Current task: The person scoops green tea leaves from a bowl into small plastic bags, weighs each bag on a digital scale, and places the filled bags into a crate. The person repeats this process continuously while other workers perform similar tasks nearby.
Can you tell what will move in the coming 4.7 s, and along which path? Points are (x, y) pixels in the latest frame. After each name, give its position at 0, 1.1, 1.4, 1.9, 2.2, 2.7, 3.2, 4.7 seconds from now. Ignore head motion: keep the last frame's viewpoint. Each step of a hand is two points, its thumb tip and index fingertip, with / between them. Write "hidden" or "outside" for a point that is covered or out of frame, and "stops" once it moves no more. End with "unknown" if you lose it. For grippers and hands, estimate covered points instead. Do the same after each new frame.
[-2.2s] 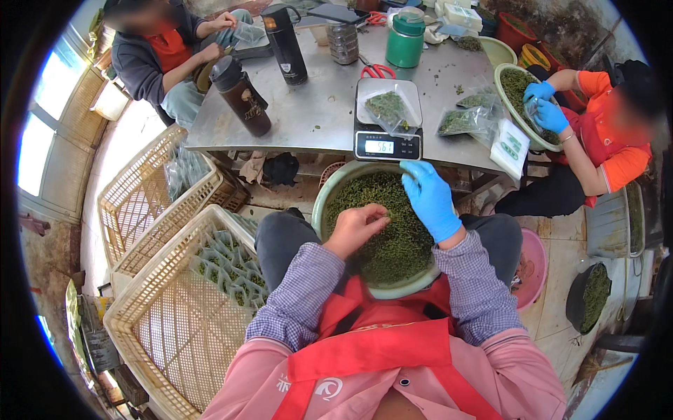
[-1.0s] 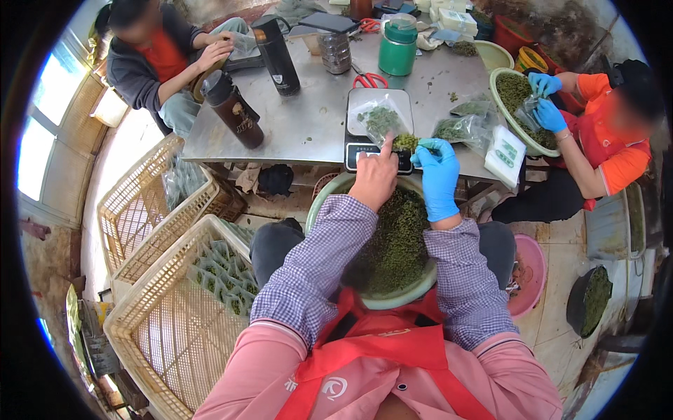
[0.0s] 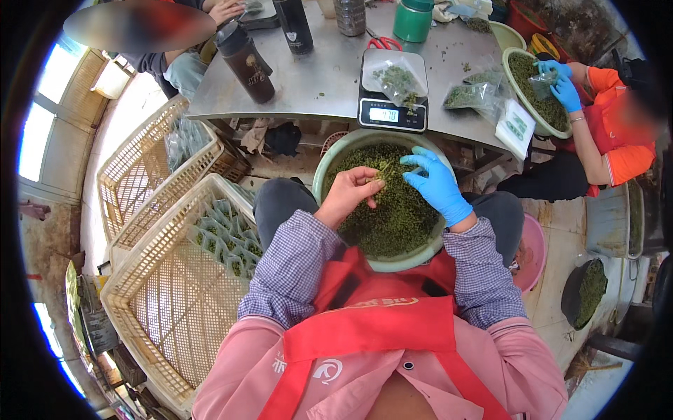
clear bag of green leaves: (399, 84) (399, 84) (399, 84) (399, 84) (399, 84) (399, 84) (399, 84) (355, 112)
green sprig cluster: (388, 171) (395, 177) (392, 179) (419, 114) (409, 105) (410, 103) (410, 103) hidden
left hand: (381, 185)/(380, 178) (385, 186)/(382, 184) (377, 183)/(368, 185) (378, 182)/(372, 184) (380, 187)/(374, 189) (381, 181)/(379, 182) (380, 179)/(377, 177) (348, 134)/(337, 116)
right hand: (409, 174)/(405, 160) (410, 173)/(412, 166) (402, 175)/(405, 168) (434, 126)/(434, 124) (411, 108)/(417, 106) (419, 99)/(432, 79) (394, 179)/(391, 170) (360, 129)/(350, 118)

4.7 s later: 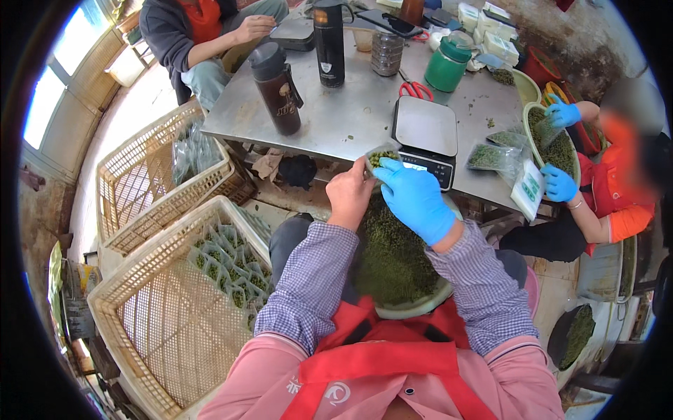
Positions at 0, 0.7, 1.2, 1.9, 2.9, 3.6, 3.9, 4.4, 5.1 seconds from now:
clear bag of green leaves: (381, 161) (373, 167) (358, 166) (180, 281) hidden hidden hidden hidden hidden
clear bag of green leaves: (491, 159) (491, 159) (489, 148) (429, 136) stops
left hand: (370, 182)/(362, 162) (369, 181)/(360, 153) (358, 167)/(346, 155) (192, 278)/(183, 284) unknown
right hand: (387, 182)/(379, 169) (399, 192)/(392, 171) (502, 145)/(497, 135) (441, 213)/(436, 200) (416, 244)/(415, 240) (411, 244)/(409, 240) (421, 235)/(418, 232) (405, 238)/(403, 235) (427, 230)/(422, 224)

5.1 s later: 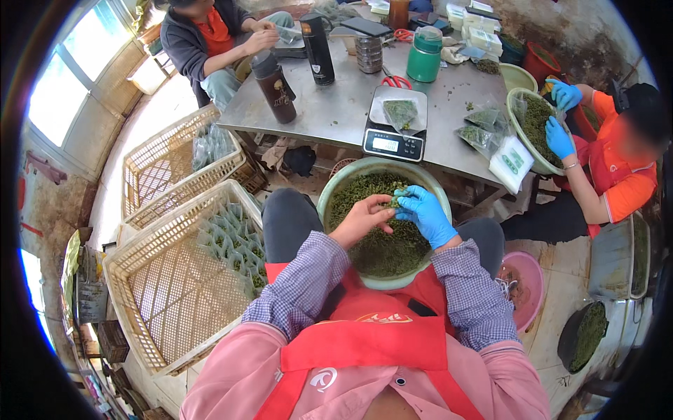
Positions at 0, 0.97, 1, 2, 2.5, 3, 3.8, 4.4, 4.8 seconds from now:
small green sprig: (393, 203) (389, 209) (389, 208) (391, 211) (399, 201) (389, 204) (407, 131) stops
left hand: (391, 212)/(390, 200) (368, 208)/(362, 209) (368, 208)/(363, 209) (387, 219)/(384, 218) (376, 208)/(375, 196) (370, 203)/(371, 203) (367, 201)/(368, 203) (379, 208)/(380, 206) (344, 155)/(345, 154)
right hand: (401, 197)/(398, 193) (390, 206)/(392, 207) (389, 206)/(392, 208) (395, 213)/(398, 211) (403, 201)/(404, 202) (394, 208)/(395, 208) (410, 155)/(410, 142) (386, 205)/(385, 202) (414, 167)/(414, 155)

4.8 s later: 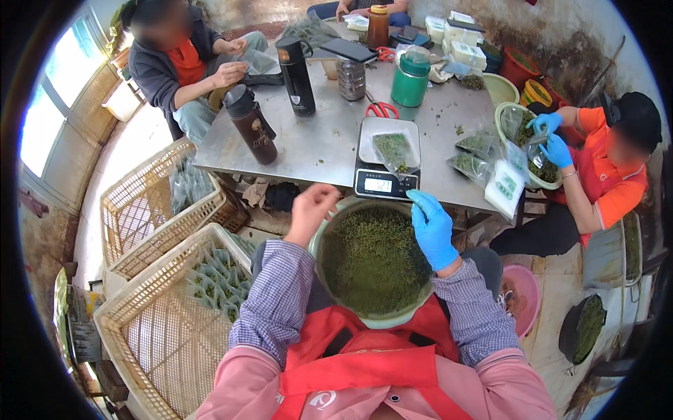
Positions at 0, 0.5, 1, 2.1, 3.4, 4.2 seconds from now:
clear bag of green leaves: (392, 150) (367, 151) (347, 181) (261, 204) hidden hidden
clear bag of green leaves: (469, 167) (469, 167) (469, 167) (417, 122) (388, 146) (388, 146)
left hand: (334, 197)/(334, 195) (341, 190)/(326, 174) (346, 206)/(336, 176) (258, 214)/(255, 202) (323, 230)/(322, 221) (369, 243)/(367, 226)
right hand: (411, 208)/(410, 196) (372, 176)/(369, 171) (353, 203)/(347, 194) (424, 148)/(419, 135) (389, 246)/(390, 238) (380, 230)/(380, 224)

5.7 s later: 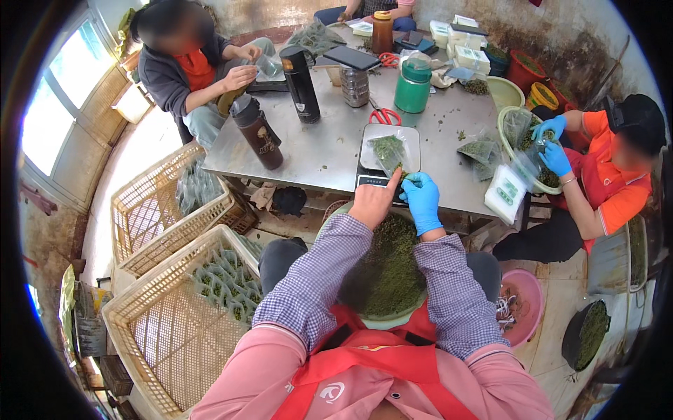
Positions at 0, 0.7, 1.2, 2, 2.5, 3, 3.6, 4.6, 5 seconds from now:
clear bag of green leaves: (388, 152) (387, 154) (387, 154) (390, 154) (387, 154) (381, 146) (344, 188) (327, 190) (197, 262)
clear bag of green leaves: (478, 150) (478, 150) (478, 150) (478, 150) (478, 150) (478, 150) (478, 150) (453, 141) (401, 147)
left hand: (385, 197)/(397, 168) (366, 230)/(370, 209) (342, 214)/(339, 203) (388, 189)/(399, 165) (356, 217)/(356, 188) (344, 194)/(335, 178) (346, 205)/(337, 179) (336, 197)/(324, 188) (202, 262)/(201, 261)
right hand: (403, 181)/(404, 180) (409, 212)/(408, 202) (395, 191)/(394, 177) (402, 182)/(407, 179) (406, 206)/(403, 198) (382, 173)/(380, 164) (356, 203)/(346, 190) (455, 143)/(450, 136) (416, 189)/(413, 174)

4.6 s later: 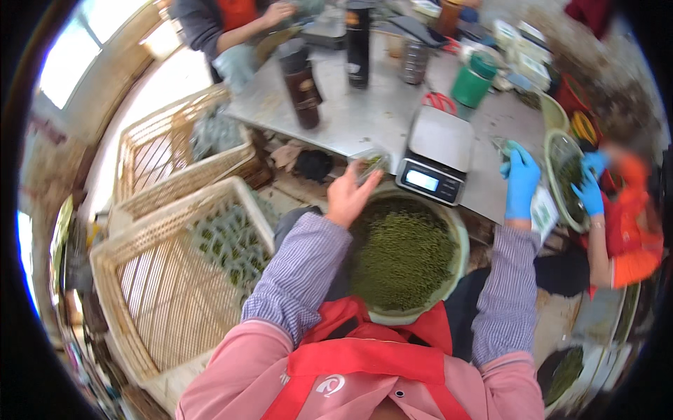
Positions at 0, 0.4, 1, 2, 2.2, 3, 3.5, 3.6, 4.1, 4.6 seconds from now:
clear bag of green leaves: (369, 165) (204, 214) (203, 229) hidden hidden hidden hidden hidden hidden hidden
clear bag of green leaves: (507, 150) (456, 140) (461, 141) (447, 142) stops
left hand: (378, 175)/(364, 161) (209, 215)/(209, 212) (208, 236)/(199, 237) (392, 245)/(392, 236) (395, 245)/(395, 237) stops
right hand: (511, 154)/(508, 145) (462, 189)/(463, 172) (421, 247)/(423, 232) (448, 182)/(445, 156) (451, 184)/(451, 168) (454, 184)/(456, 171) (454, 182)/(456, 173) (450, 173)/(455, 160) (448, 170)/(452, 160) (452, 188)/(454, 180)

